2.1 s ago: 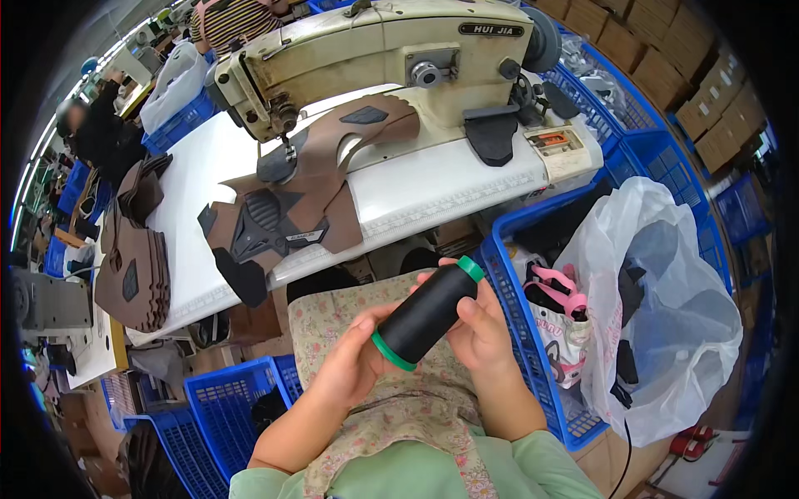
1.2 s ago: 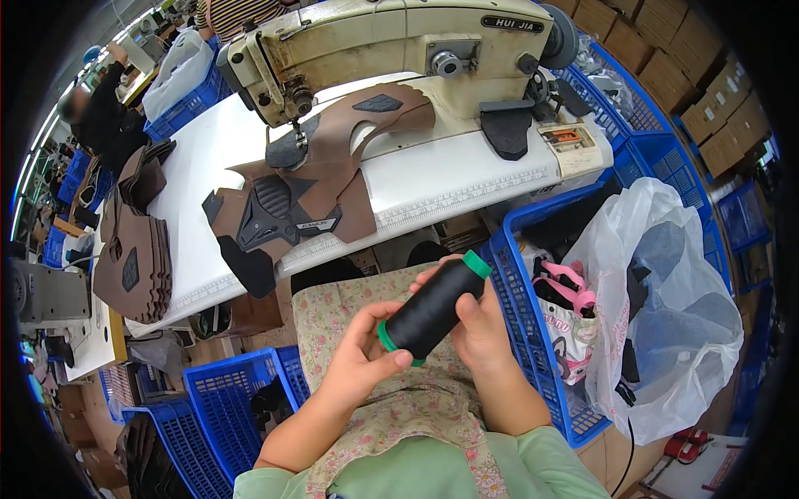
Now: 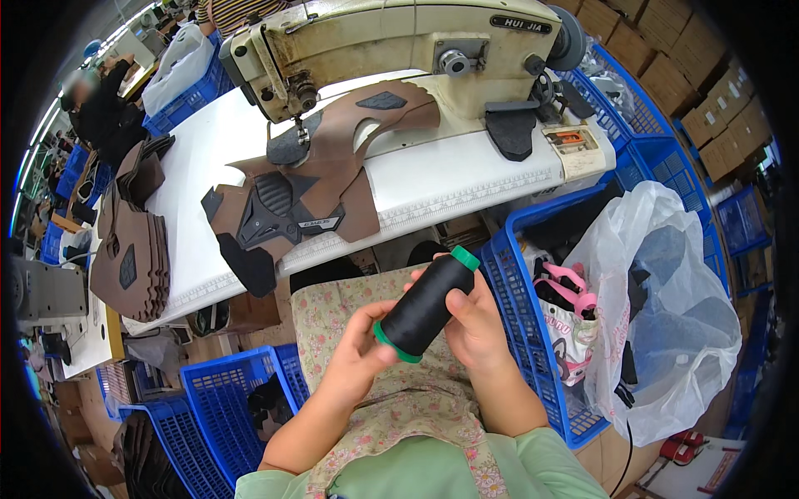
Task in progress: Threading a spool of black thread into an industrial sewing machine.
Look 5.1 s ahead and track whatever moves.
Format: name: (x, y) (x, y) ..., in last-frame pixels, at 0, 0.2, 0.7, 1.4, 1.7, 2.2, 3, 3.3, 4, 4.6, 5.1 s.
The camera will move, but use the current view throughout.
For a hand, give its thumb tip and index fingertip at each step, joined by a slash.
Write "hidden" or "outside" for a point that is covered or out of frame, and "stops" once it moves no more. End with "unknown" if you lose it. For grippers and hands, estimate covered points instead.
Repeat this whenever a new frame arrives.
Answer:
full black thread spool: (426, 306) (429, 313) (415, 308) (432, 322) (433, 323) (430, 324) (431, 327) (430, 327) (422, 336) (407, 348) (410, 342)
left hand: (384, 332)/(394, 304) (392, 345)/(406, 315) (361, 321)/(426, 326) (396, 353)/(395, 346) (401, 357)/(401, 350) (400, 363)/(400, 352) (395, 362)/(397, 356) (401, 363)/(401, 357) (394, 370)/(396, 361) (381, 383)/(381, 377) (386, 377)/(381, 372)
right hand: (457, 291)/(437, 254) (475, 291)/(438, 252) (448, 299)/(423, 249) (435, 296)/(427, 264) (435, 299)/(426, 264) (420, 309)/(424, 276) (425, 302)/(418, 277) (422, 304)/(418, 278) (404, 322)/(407, 287) (389, 328)/(383, 305) (393, 318)/(387, 303)

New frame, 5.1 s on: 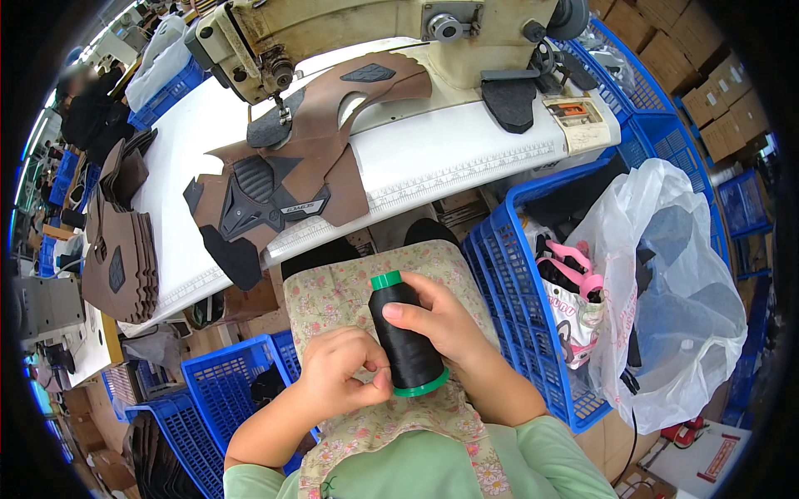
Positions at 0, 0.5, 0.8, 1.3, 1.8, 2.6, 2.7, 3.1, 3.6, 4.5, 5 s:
full black thread spool: (406, 334) (415, 332) (421, 328) (435, 319) (418, 307) (354, 280) (349, 280) (339, 280) (350, 285) (359, 289) (371, 301)
left hand: (382, 371)/(376, 367) (386, 369)/(383, 364) (392, 372)/(392, 362) (413, 382)/(423, 341) (418, 374)/(386, 318) (384, 354)/(336, 282) (383, 352)/(328, 279) (376, 350)/(315, 277) (383, 351)/(324, 281) (367, 359)/(348, 292) (342, 358)/(364, 295)
right hand: (385, 310)/(380, 292) (399, 310)/(387, 278) (402, 307)/(398, 267) (459, 307)/(421, 245) (458, 292)/(421, 237) (399, 321)/(400, 304) (395, 326)/(391, 307) (388, 334)/(372, 304) (393, 328)/(383, 315) (408, 322)/(402, 319) (412, 336)/(408, 328)

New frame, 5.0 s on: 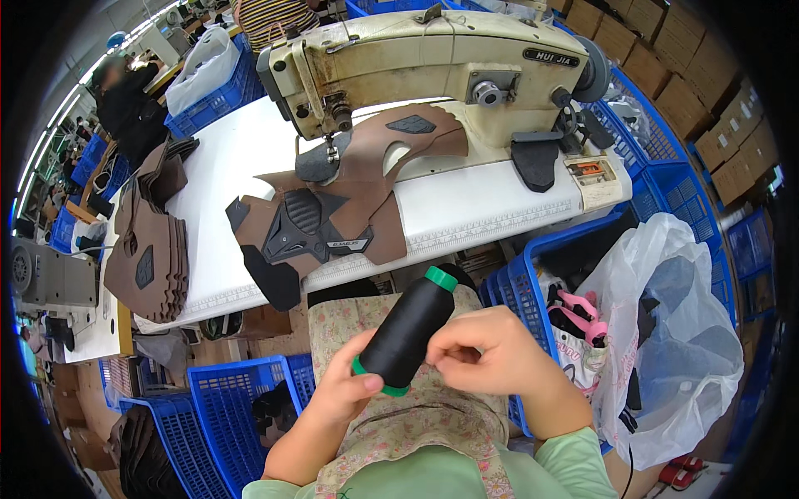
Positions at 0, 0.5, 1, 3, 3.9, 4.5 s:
full black thread spool: (407, 332) (373, 322) (437, 342) (618, 49) (561, 72) (562, 73)
left hand: (380, 378)/(398, 327) (309, 346)/(387, 319) (374, 384)/(435, 325) (576, 2)/(573, 2) (535, 38)/(527, 40) (554, 55)/(554, 59)
right hand: (443, 364)/(440, 356) (507, 289)/(504, 284) (513, 348)/(469, 293) (614, 57)/(622, 57) (563, 83)/(565, 75) (594, 79)/(588, 73)

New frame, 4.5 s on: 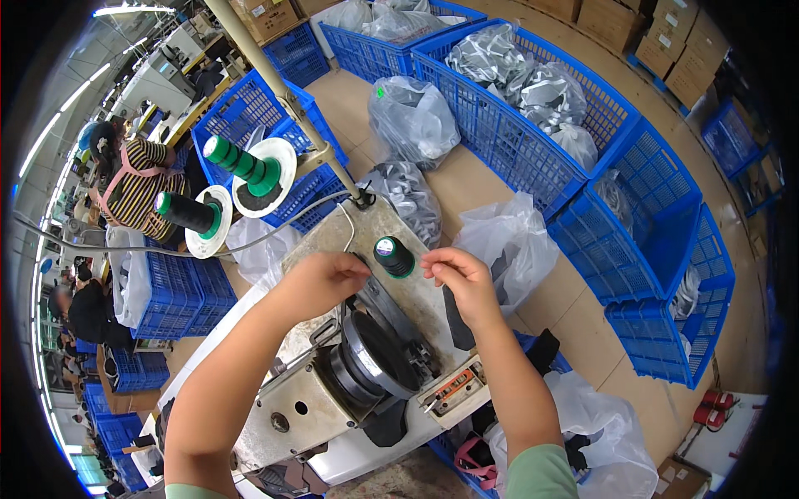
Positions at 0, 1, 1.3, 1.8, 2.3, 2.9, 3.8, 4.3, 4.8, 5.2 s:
orange-handled thread snips: (454, 384) (454, 384) (435, 398) (438, 401) (474, 285) (259, 127) (176, 120) (166, 121) (183, 118) (450, 312)
left hand: (356, 284)/(363, 274) (369, 242)/(372, 241) (366, 242)/(367, 240) (355, 263)/(355, 260) (349, 267)/(355, 262) (355, 249)/(360, 244) (368, 243)/(372, 230) (369, 242)/(372, 227) (368, 243)/(373, 235) (355, 234)/(358, 233)
right hand: (434, 266)/(424, 257) (433, 337)/(430, 332) (449, 394)/(448, 392) (454, 405)/(450, 397) (483, 300)/(476, 283) (259, 141)/(268, 101) (179, 144)/(193, 104) (167, 140)/(179, 106) (185, 143)/(198, 104) (438, 331)/(438, 300)

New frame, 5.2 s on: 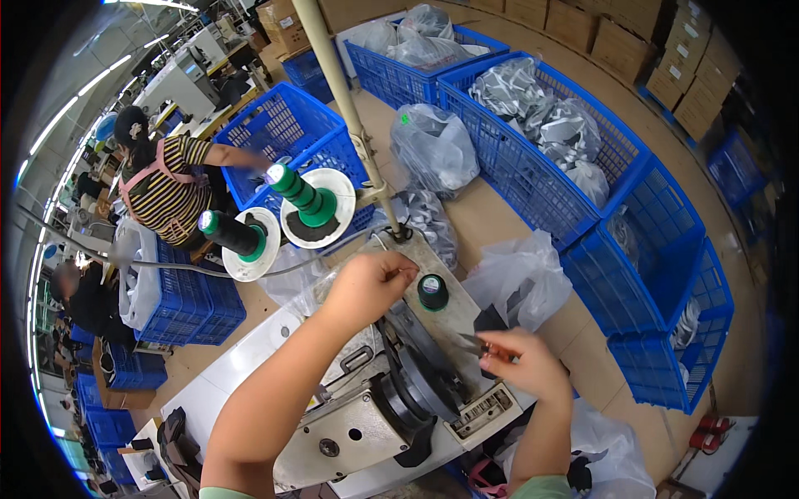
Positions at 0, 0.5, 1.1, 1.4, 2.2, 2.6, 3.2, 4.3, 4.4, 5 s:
full black thread spool: (432, 292) (432, 292) (432, 292) (432, 292) (432, 292) (432, 292) (432, 292) (293, 215) (246, 178) (296, 195)
nearly empty green thread spool: (302, 195) (302, 195) (302, 195) (302, 195) (209, 169) (253, 344) (339, 331) (342, 343) stops
orange-handled thread snips: (489, 348) (447, 339) (453, 353) (453, 353) (453, 353) (453, 353) (453, 353) (453, 353) (453, 353) hidden
left hand: (409, 276)/(410, 274) (420, 274)/(417, 278) (408, 307)/(405, 304) (308, 223)/(272, 213) (221, 160)/(200, 148) (269, 349)/(242, 318) (345, 337)/(331, 318) (306, 251)/(289, 181) (253, 206)/(242, 147) (305, 202)/(285, 158)
right hand: (479, 365)/(479, 337) (443, 353)/(454, 345) (421, 320)/(423, 312) (434, 302)/(435, 298) (445, 307)/(445, 306) (454, 298)/(455, 299) (459, 303)/(459, 302) (502, 264)/(495, 251) (427, 213)/(418, 204) (352, 186)/(348, 191)

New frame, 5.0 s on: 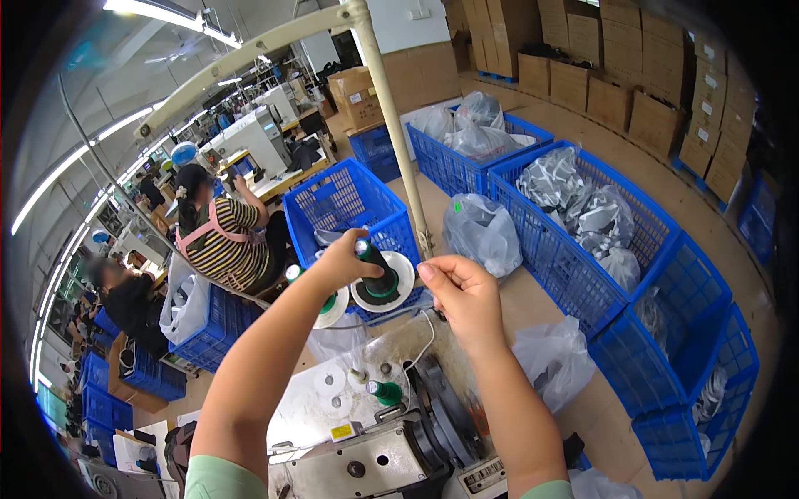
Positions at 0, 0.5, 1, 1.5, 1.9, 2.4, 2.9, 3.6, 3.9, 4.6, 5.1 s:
left hand: (380, 273)/(367, 235) (349, 219)/(373, 235) (333, 229)/(335, 227) (267, 180)/(268, 178) (185, 151)/(188, 135) (187, 141)/(186, 136) (187, 143)/(187, 136) (187, 142)/(188, 134) (202, 101)/(201, 73) (205, 99)/(205, 99) (385, 333)/(378, 329)
right hand: (425, 268)/(421, 271) (375, 253)/(371, 249) (352, 235)/(342, 217) (282, 176)/(282, 189) (248, 102)/(245, 108) (237, 92)/(233, 94) (236, 98)/(235, 97) (236, 95)/(240, 87) (235, 95)/(239, 87) (300, 133)/(299, 112) (435, 291)/(447, 275)

